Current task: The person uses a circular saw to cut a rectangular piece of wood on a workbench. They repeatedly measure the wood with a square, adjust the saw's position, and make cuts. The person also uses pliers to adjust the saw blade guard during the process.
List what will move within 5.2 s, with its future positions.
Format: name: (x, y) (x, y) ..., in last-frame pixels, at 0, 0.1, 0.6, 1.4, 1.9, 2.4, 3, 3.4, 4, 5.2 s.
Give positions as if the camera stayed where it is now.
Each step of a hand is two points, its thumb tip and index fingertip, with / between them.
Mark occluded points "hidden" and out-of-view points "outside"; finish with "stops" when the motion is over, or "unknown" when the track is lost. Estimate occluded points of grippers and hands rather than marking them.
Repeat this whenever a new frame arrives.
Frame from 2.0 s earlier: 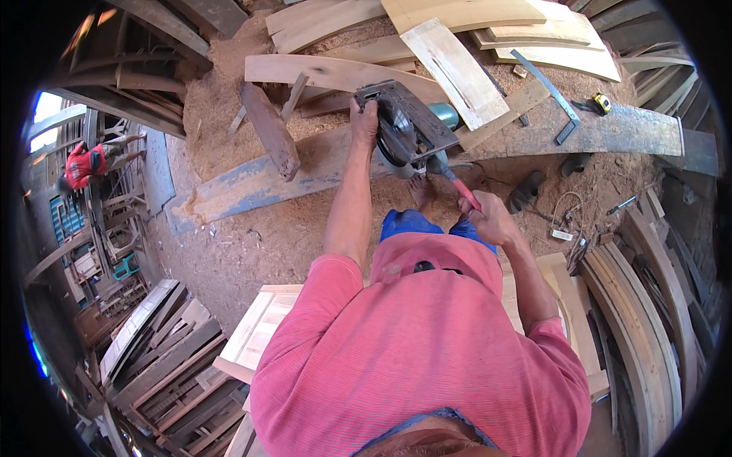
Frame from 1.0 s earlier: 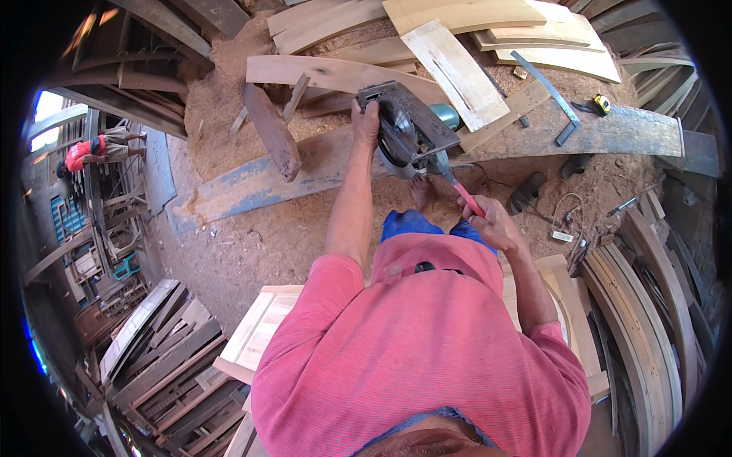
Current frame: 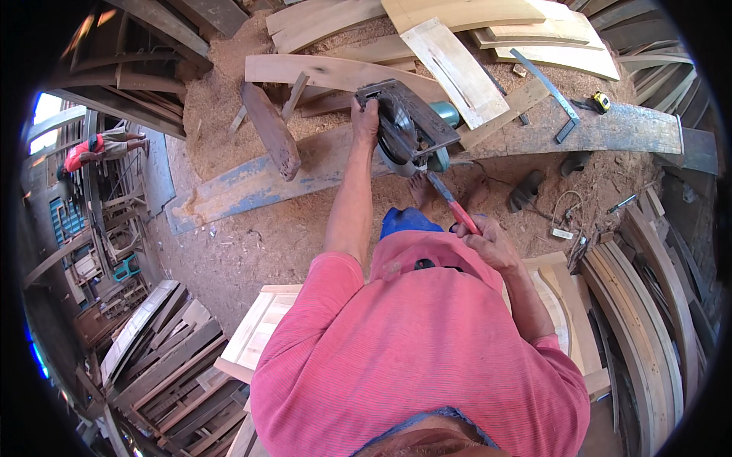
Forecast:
red-handled pliers: (453, 205) (453, 204) (450, 201) (445, 203) (445, 203) (440, 202) (533, 174) (556, 122) hidden hidden
pale slotted wooden board: (455, 71) (455, 71) (455, 71) (455, 71) (455, 71) (455, 71) (455, 71) (455, 71) (455, 71) (458, 56)
right hand: (468, 240)/(464, 239) (466, 241)/(462, 239) (468, 239)/(463, 237) (460, 237)/(449, 231) (460, 240)/(459, 234) (455, 240)/(455, 234) (524, 197)/(521, 195) (538, 141)/(546, 135) (526, 99)/(534, 88) (480, 76)/(476, 81)

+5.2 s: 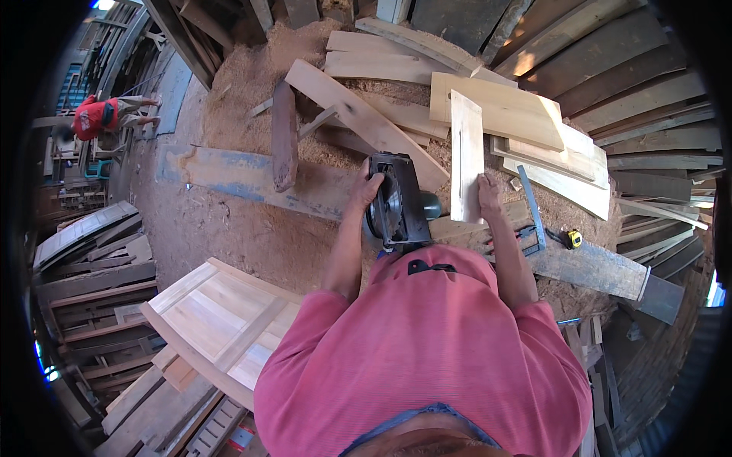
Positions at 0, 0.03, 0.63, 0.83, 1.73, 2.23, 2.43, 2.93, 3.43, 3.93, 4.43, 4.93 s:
teal circular saw: (399, 202) (398, 202) (386, 212) (387, 214) (390, 217) (389, 213) (387, 209) (385, 209) (386, 214) (397, 210) (404, 213) (404, 218)
pale slotted wooden board: (467, 155) (464, 156) (410, 190) (404, 193) (401, 197) (402, 198) (399, 199) (400, 199) (401, 198) (406, 195) stops
metal try square: (533, 208) (533, 208) (533, 208) (533, 208) (533, 208) (533, 208) (533, 208) (534, 211) (535, 210) (548, 154) (475, 151) (475, 158)
left hand: (382, 175)/(382, 158) (381, 175)/(382, 158) (372, 163)/(384, 157) (370, 162)/(384, 157) (388, 174)/(384, 156) (386, 177)/(382, 157) (383, 177)/(379, 158) (383, 177)/(381, 160) (384, 180)/(380, 159) (391, 175)/(389, 155) (400, 177)/(388, 153) (401, 181)/(388, 156)
right hand: (476, 179)/(471, 181) (474, 179)/(469, 182) (434, 198)/(436, 205) (431, 199)/(432, 205) (422, 216)/(431, 198) (495, 228)/(491, 231) (493, 240)/(491, 244) (524, 245)/(525, 252) (528, 246)/(532, 250) (573, 199)/(569, 195) (527, 158)/(522, 164) (524, 164)/(520, 169)

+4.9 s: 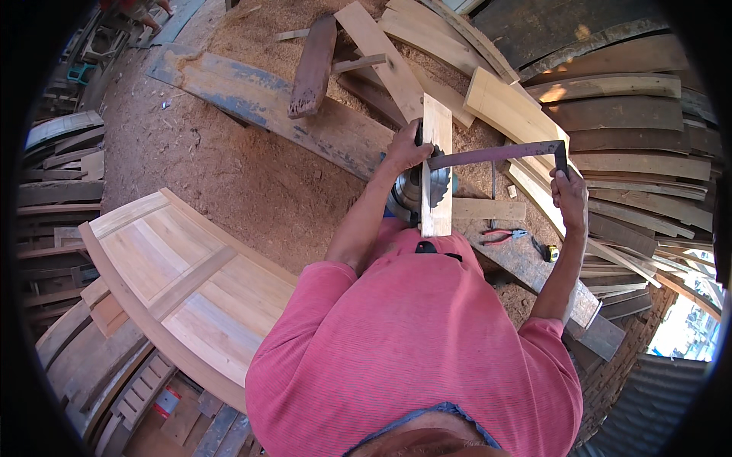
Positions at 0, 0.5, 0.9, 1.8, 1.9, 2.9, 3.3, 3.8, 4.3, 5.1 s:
metal try square: (509, 152) (510, 152) (510, 152) (508, 150) (508, 150) (506, 143) (528, 141) (508, 171) (503, 163) (540, 177)
right hand: (559, 171)/(551, 174) (559, 176)/(551, 181) (561, 175)/(554, 178) (559, 172)/(553, 176) (560, 172)/(553, 176) (558, 164)/(551, 171) (581, 178)/(563, 167) (460, 213)/(464, 209) (456, 211)/(459, 206) (531, 193)/(531, 189)

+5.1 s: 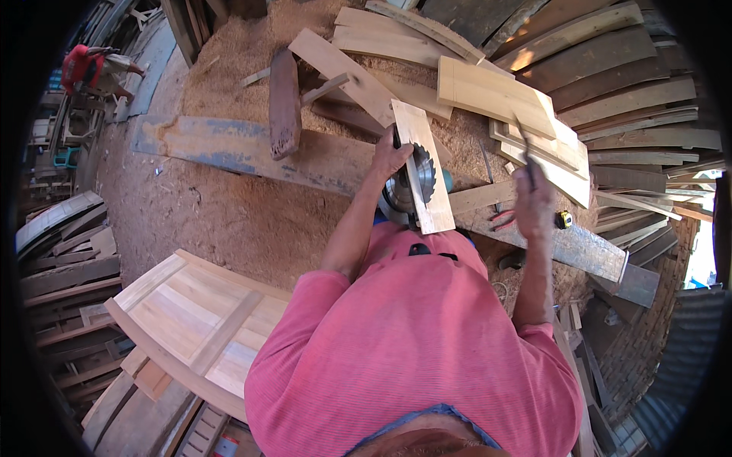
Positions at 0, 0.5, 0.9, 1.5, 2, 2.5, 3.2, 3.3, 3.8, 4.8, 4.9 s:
metal try square: (527, 152) (498, 135) (486, 138) (483, 137) (478, 134) (489, 122) (559, 215) (553, 217) (551, 219) (556, 215) (556, 215)
left hand: (410, 145)/(405, 126) (413, 144)/(404, 123) (414, 145)/(402, 124) (414, 144)/(403, 124) (417, 144)/(403, 123) (415, 144)/(402, 124) (406, 145)/(402, 127) (403, 146)/(400, 128) (405, 153)/(394, 129) (401, 163)/(388, 139) (400, 162)/(389, 137)
right hand: (522, 171)/(521, 166) (560, 142)/(553, 143) (548, 141)/(542, 144) (548, 139)/(543, 145) (547, 129)/(544, 135) (564, 132)/(553, 133) (535, 218)/(538, 214) (526, 223)/(528, 221) (527, 211)/(535, 207) (507, 110)/(504, 110) (512, 112)/(509, 111)

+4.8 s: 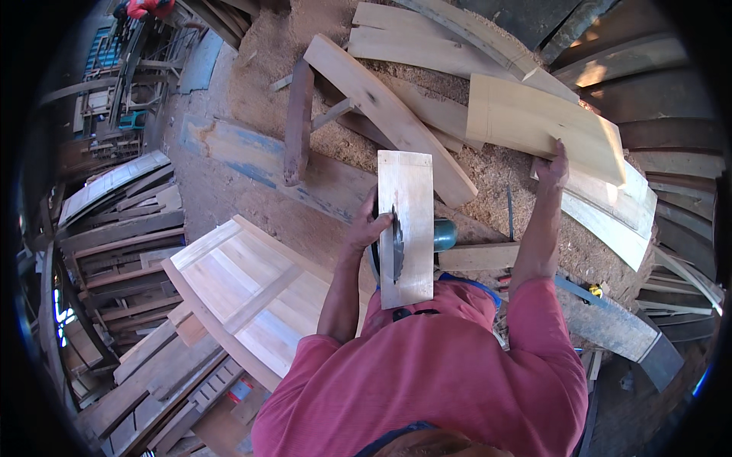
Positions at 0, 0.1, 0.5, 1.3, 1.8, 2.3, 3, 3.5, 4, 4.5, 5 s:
teal circular saw: (398, 242) (397, 244) (396, 238) (408, 232) (413, 233) (412, 229) (401, 246) (404, 236) (402, 221) (392, 221) (389, 222)
red-handled pliers: (514, 286) (514, 286) (514, 286) (514, 286) (514, 286) (514, 286) (514, 286) (514, 286) (514, 286) (514, 286) (532, 277)
pale slotted wooden board: (406, 227) (405, 229) (410, 222) (423, 221) (425, 221) (425, 217) (413, 223) (419, 220) (416, 212) (405, 214) (402, 215)
wide tan wooden plank: (546, 123) (546, 128) (582, 173) (516, 254) (504, 266) (525, 242) (556, 149) (511, 128) stops
left hand: (390, 218)/(387, 183) (390, 216)/(388, 181) (395, 202)/(398, 174) (412, 195)/(410, 168) (417, 198)/(411, 165) (417, 195)/(413, 165) (398, 210)/(398, 177) (403, 200)/(406, 173) (405, 187)/(409, 167) (391, 189)/(397, 168) (385, 189)/(389, 172)
right hand: (558, 140)/(557, 136) (561, 146)/(561, 141) (580, 206)/(587, 192) (524, 286)/(548, 266) (511, 298)/(534, 278) (544, 278)/(561, 256) (574, 166)/(570, 156) (495, 220)/(491, 220) (512, 293)/(516, 294) (521, 277)/(532, 285) (513, 264)/(531, 269)

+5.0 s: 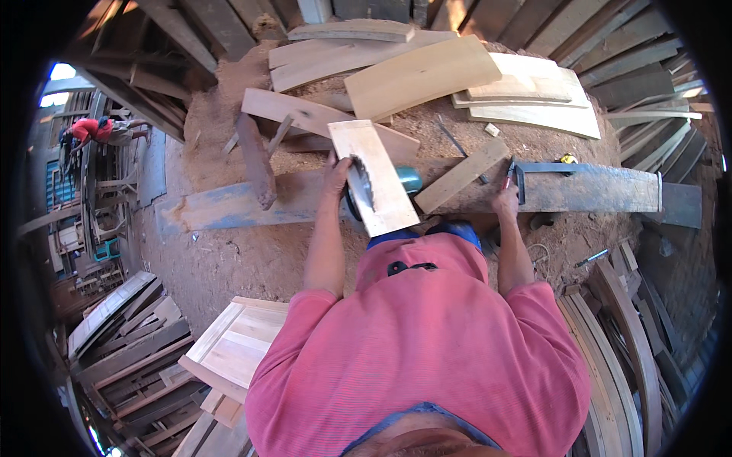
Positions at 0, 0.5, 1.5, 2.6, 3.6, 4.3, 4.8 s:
teal circular saw: (364, 189) (385, 174) (384, 174) (377, 175) stops
red-handled pliers: (508, 178) (490, 184) (392, 266) (362, 247) (368, 246) (356, 247) (356, 244)
pale slotted wooden board: (373, 177) (390, 155) (394, 159) (388, 158) stops
left hand: (350, 158)/(349, 147) (367, 141)/(361, 127) (372, 140)/(372, 130) (364, 138)/(368, 129) stops
right hand: (491, 191)/(510, 190) (494, 193)/(493, 187) (431, 296)/(424, 276) (384, 276)/(384, 268) (383, 274)/(381, 271) (386, 268)/(371, 253) (381, 265)/(368, 256)

